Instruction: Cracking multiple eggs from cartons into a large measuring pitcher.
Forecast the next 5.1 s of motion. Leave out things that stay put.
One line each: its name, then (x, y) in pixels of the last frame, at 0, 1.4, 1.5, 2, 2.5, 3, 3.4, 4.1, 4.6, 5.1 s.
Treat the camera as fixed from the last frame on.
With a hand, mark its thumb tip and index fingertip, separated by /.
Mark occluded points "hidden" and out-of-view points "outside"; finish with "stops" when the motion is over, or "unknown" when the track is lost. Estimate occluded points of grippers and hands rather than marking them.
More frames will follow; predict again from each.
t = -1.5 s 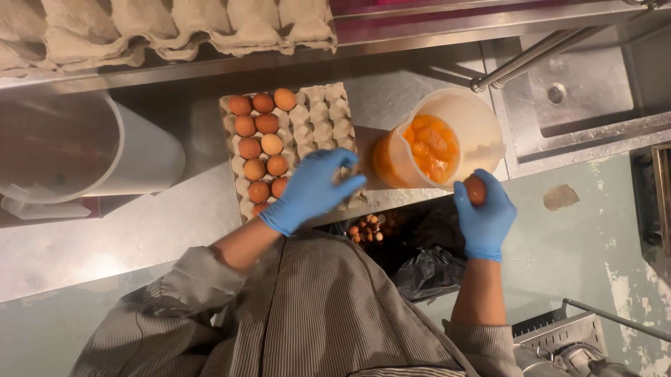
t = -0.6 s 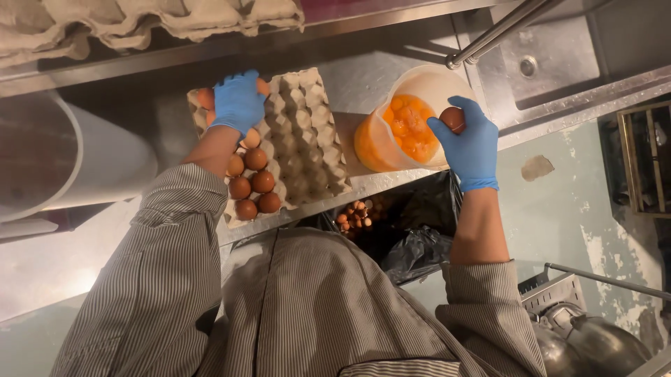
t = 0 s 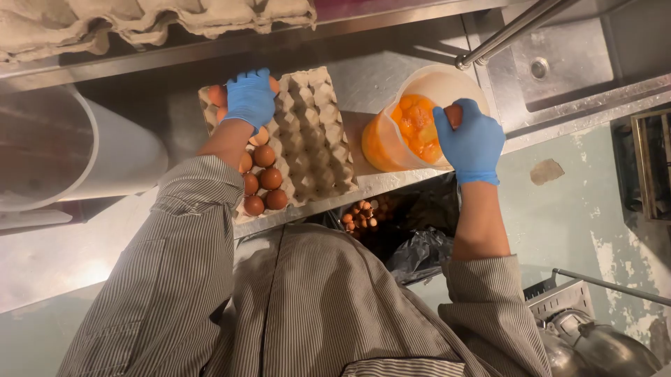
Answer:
light brown egg: (272, 86) (470, 147) (460, 135) (518, 146) hidden hidden hidden hidden hidden hidden
brown egg: (276, 199) (277, 193) (280, 193) (284, 175) (417, 144) (362, 158) (326, 168) (436, 185) (483, 151) (518, 150)
left hand: (268, 95)/(264, 74) (281, 201)/(268, 181) (284, 201)/(272, 182) (293, 186)/(281, 167) (400, 160)/(394, 132) (382, 124)/(385, 106) (317, 167)/(314, 146) (393, 213)/(389, 165) (304, 183)/(291, 155) (272, 187)/(262, 165)
right hand: (438, 109)/(455, 107) (450, 140)/(474, 125) (445, 128)/(467, 114) (485, 140)/(516, 123) (419, 173)/(440, 144) (440, 177)/(448, 152) (478, 146)/(475, 134) (411, 185)/(432, 161) (464, 148)/(491, 136) (492, 148)/(516, 134)

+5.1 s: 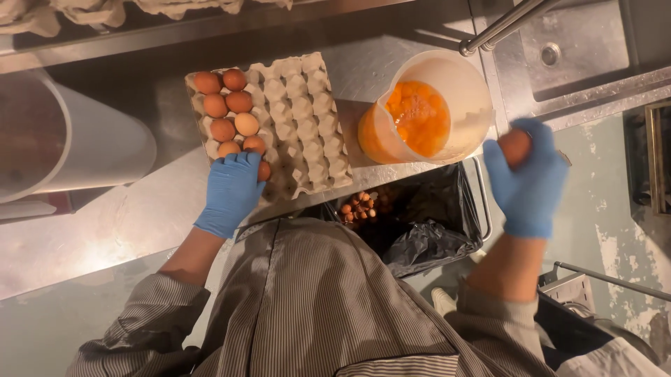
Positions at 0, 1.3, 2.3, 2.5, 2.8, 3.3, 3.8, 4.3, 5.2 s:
brown egg: (262, 170) (447, 122) hidden hidden hidden hidden hidden hidden hidden
brown egg: (254, 146) (263, 146) (471, 174) (468, 177) (471, 171) (464, 157) (448, 120) (413, 213) hidden
pale tan egg: (246, 124) (246, 124) (246, 124) (246, 124) (245, 134) (251, 128) (248, 128) (338, 163) (459, 155)
left hand: (262, 182)/(251, 159) (263, 154)/(255, 133) (371, 207)/(370, 163) (314, 169)/(304, 140) (251, 139)/(239, 116) (256, 139)/(246, 119) (255, 135)/(245, 117) (351, 177)/(341, 143) (249, 116)/(240, 94)
right hand: (486, 144)/(512, 130) (436, 113)/(458, 100) (453, 169)/(479, 151) (445, 168)/(472, 153) (458, 163)/(477, 150) (453, 153)/(466, 144) (435, 119)/(454, 108) (416, 196)/(455, 150) (444, 150)/(460, 135)

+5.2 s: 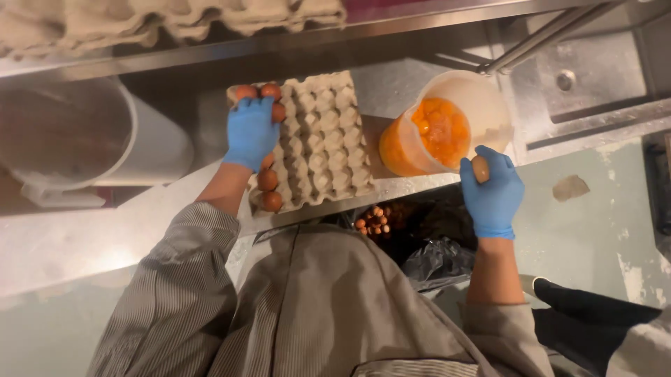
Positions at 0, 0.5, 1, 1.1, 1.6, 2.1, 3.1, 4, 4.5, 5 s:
pale tan egg: (480, 169) (488, 132) (478, 207) hidden hidden hidden hidden hidden hidden hidden
brown egg: (277, 112) (274, 113) (384, 146) (436, 175) (503, 175) (554, 156) hidden hidden hidden hidden
brown egg: (270, 92) (270, 92) (270, 92) (270, 92) (275, 97) (291, 107) (494, 159) hidden hidden hidden
brown egg: (245, 94) (245, 94) (245, 94) (245, 94) (245, 94) (245, 94) (247, 96) (427, 177) (498, 174) (514, 139)
left hand: (275, 125)/(268, 105) (273, 119)/(267, 103) (370, 163)/(370, 129) (404, 194)/(410, 156) (285, 110)/(276, 83) (296, 122)/(287, 99) (254, 103)/(235, 87) (416, 185)/(415, 157) (262, 111)/(243, 101) (252, 115)/(239, 110)
right hand: (463, 165)/(480, 151) (456, 128)/(483, 114) (452, 196)/(494, 149) (416, 199)/(442, 159) (477, 170)/(505, 161) (512, 151)/(538, 144) (472, 154)/(499, 144) (414, 198)/(460, 158) (473, 164)/(500, 156) (501, 136)/(518, 126)

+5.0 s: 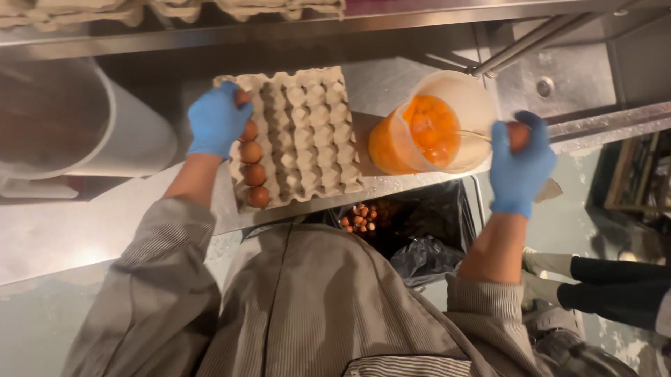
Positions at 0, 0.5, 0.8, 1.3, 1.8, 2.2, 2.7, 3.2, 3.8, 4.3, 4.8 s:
brown egg: (242, 98) (437, 188) (489, 170) (491, 134) hidden hidden hidden hidden hidden hidden hidden
brown egg: (247, 130) (247, 130) (247, 130) (251, 123) (411, 173) (484, 167) (487, 126) (445, 216) hidden hidden hidden
light brown egg: (251, 152) (251, 152) (251, 152) (251, 152) (251, 152) (256, 149) (262, 145) (389, 163) (510, 166) (500, 124) hidden
brown egg: (254, 175) (254, 175) (254, 175) (254, 175) (254, 175) (254, 175) (254, 175) (254, 175) (269, 173) (266, 168) (402, 174)
left hand: (250, 102)/(237, 95) (423, 197)/(420, 170) (332, 139)/(318, 120) (257, 130)/(239, 123) (402, 191)/(407, 160) (308, 158)/(292, 135) (263, 152)/(247, 144) (383, 178)/(377, 151) (279, 190)/(260, 170) (274, 173)/(260, 162) (403, 189)/(395, 166)
right hand: (502, 133)/(518, 124) (413, 200)/(441, 174) (475, 166)/(492, 154) (476, 129)/(495, 122) (419, 201)/(456, 159) (468, 161)/(489, 150) (469, 123)/(490, 117) (428, 199)/(474, 151) (480, 160)/(508, 148) (480, 117)/(505, 109) (411, 203)/(445, 159)

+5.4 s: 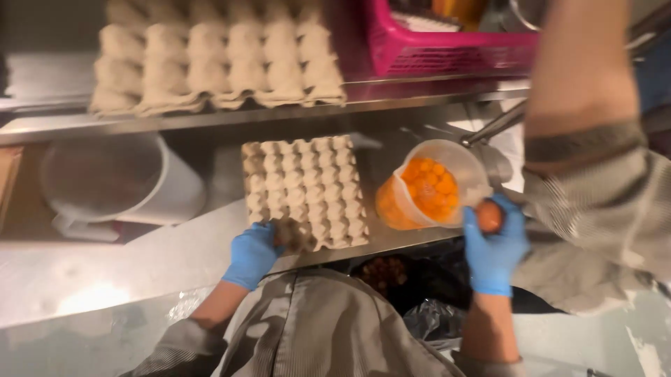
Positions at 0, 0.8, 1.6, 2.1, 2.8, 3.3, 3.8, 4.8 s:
brown egg: (490, 217) (440, 186) hidden hidden hidden hidden hidden hidden
brown egg: (281, 238) (269, 239) (291, 223) (382, 202) hidden hidden hidden hidden
cardboard egg tray: (305, 195) (305, 195) (305, 195) (288, 188) (294, 190) (274, 203) (426, 222) (236, 176)
left hand: (282, 244)/(268, 235) (276, 250)/(268, 230) (306, 245)/(298, 213) (238, 210)/(234, 197) (245, 207)/(241, 209) (226, 217)/(233, 215) (162, 237)/(205, 230) outside/(18, 143)
right hand: (466, 211)/(491, 199) (436, 185)/(450, 182) (315, 223)/(327, 199) (396, 199)/(412, 194) (417, 233)/(445, 222) (278, 272)/(277, 229) (433, 274)/(437, 241) (242, 330)/(231, 301)

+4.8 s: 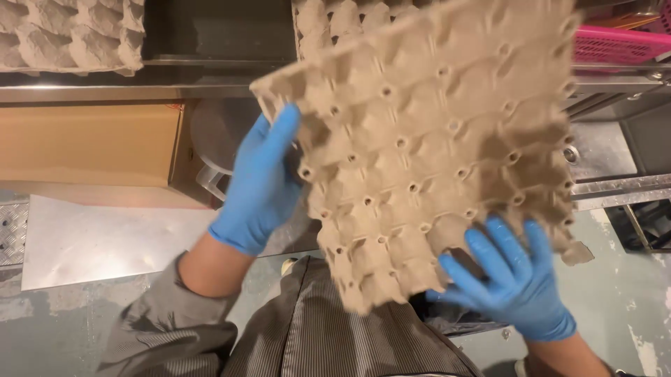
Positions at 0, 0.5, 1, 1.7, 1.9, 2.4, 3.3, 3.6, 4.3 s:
cardboard egg tray: (430, 147) (406, 26) (389, 28) (379, 64) stops
brown egg: (420, 212) (420, 212) (420, 212) (417, 207) (449, 206) (546, 203) (555, 207) (562, 212) (568, 208)
left hand: (297, 117)/(308, 97) (331, 173)/(324, 148) (341, 222)/(340, 207) (418, 216)/(416, 197) (414, 212)/(416, 204) (453, 207)/(442, 189) (408, 206)/(411, 189) stops
right hand: (441, 279)/(453, 248) (468, 81)/(465, 37) (442, 57)/(429, 22) (522, 185)/(522, 163) (498, 224)/(499, 207) (525, 199)/(540, 186) (540, 204)/(553, 196) (543, 205)/(555, 196) (548, 203)/(565, 194)

